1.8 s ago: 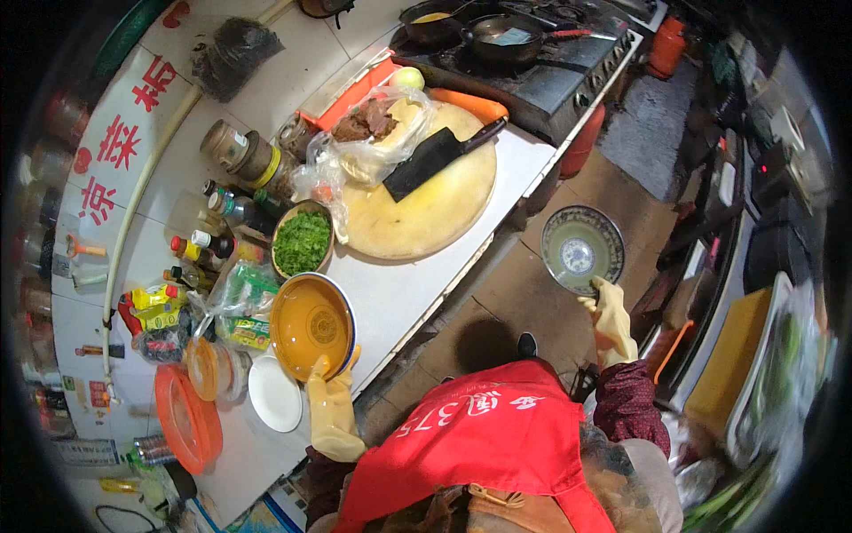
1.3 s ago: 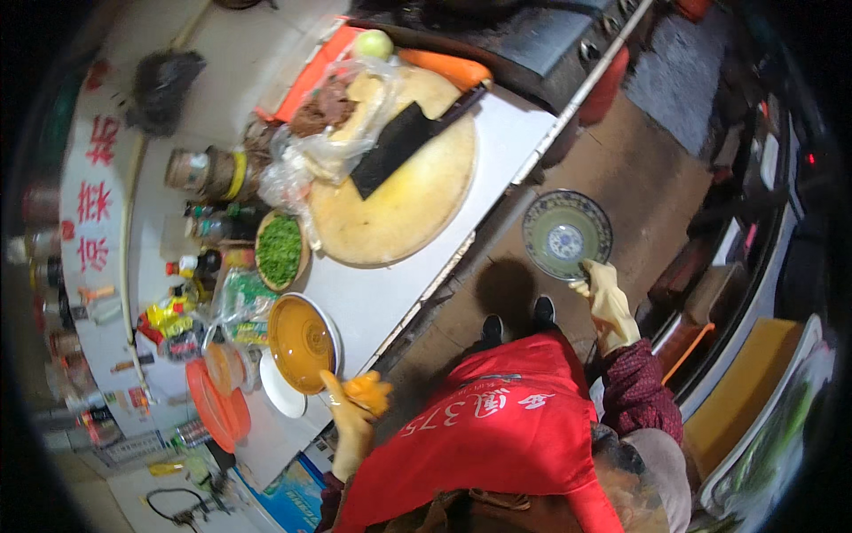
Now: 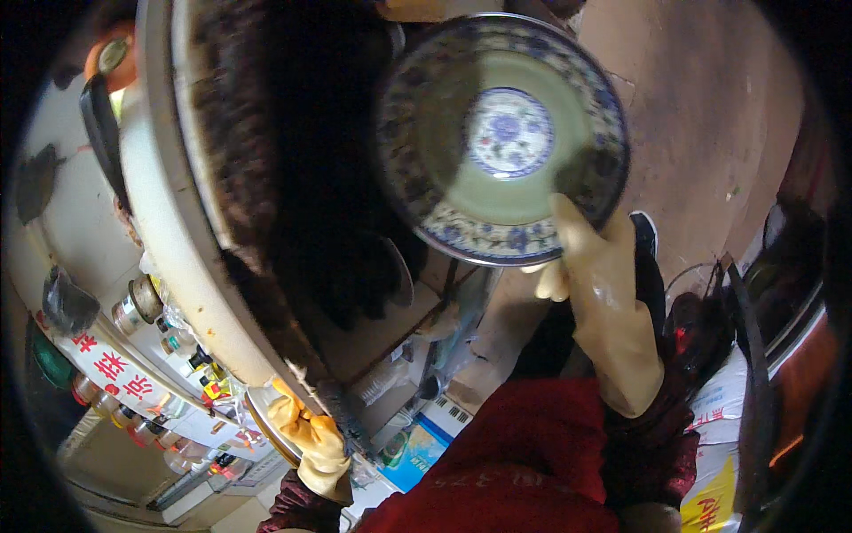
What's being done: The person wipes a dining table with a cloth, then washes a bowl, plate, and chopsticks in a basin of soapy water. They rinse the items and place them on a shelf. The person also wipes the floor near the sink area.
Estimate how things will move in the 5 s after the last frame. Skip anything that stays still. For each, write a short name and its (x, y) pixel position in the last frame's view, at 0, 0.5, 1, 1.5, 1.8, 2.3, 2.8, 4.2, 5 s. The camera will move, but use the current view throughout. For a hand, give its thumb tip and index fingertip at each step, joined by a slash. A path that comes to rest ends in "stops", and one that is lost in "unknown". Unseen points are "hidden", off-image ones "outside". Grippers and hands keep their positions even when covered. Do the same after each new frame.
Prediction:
left hand: (319, 411)/(299, 396) (379, 417)/(344, 416) (381, 420)/(346, 404) (366, 401)/(327, 373) (317, 411)/(284, 405) (307, 453)/(318, 428) (275, 447)/(277, 412) unknown
right hand: (550, 196)/(544, 192) (359, 170)/(375, 179) (405, 129)/(421, 150) (552, 169)/(535, 202) outside/(465, 425) (279, 392)/(305, 368) (316, 389)/(328, 373) unknown

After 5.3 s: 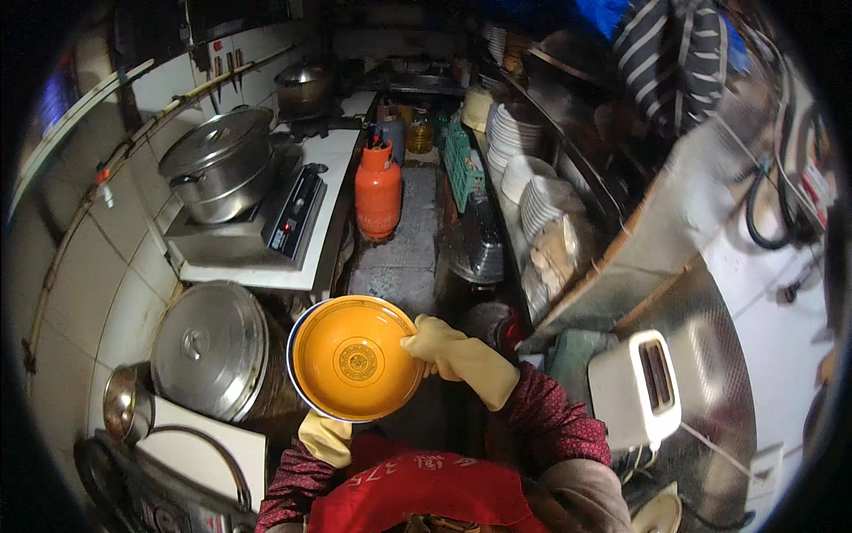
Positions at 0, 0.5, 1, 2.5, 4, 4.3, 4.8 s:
yellow-brown ceramic bowl: (358, 358) (386, 224) (409, 169) (520, 33) (521, 45) stops
white bowl with blue floral rim and beige interior: (349, 361) (360, 213) (392, 160) (441, 146) (451, 109) (454, 87) (475, 20)
left hand: (346, 317)/(378, 311) (365, 209)/(389, 215) (401, 143)/(419, 149) (436, 119)/(449, 126) (445, 100)/(459, 104) (434, 97)/(449, 100) (426, 128)/(440, 135)
right hand: (403, 340)/(413, 339) (420, 218)/(422, 228) (438, 167)/(437, 170) (517, 29)/(527, 29) (456, 110)/(455, 105) (458, 87)/(457, 81) (478, 19)/(486, 20)

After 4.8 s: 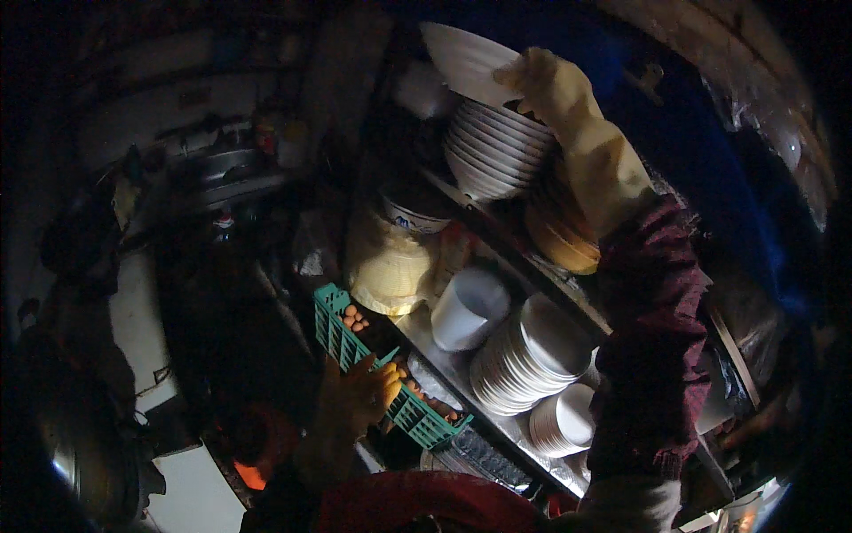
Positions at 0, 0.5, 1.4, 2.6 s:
white bowl with blue floral rim and beige interior: (473, 67) (508, 88) hidden hidden
left hand: (352, 368)/(378, 364) (358, 385)/(378, 386) (390, 415)/(406, 428) unknown
right hand: (502, 72)/(511, 74) (529, 92)/(537, 98) outside outside

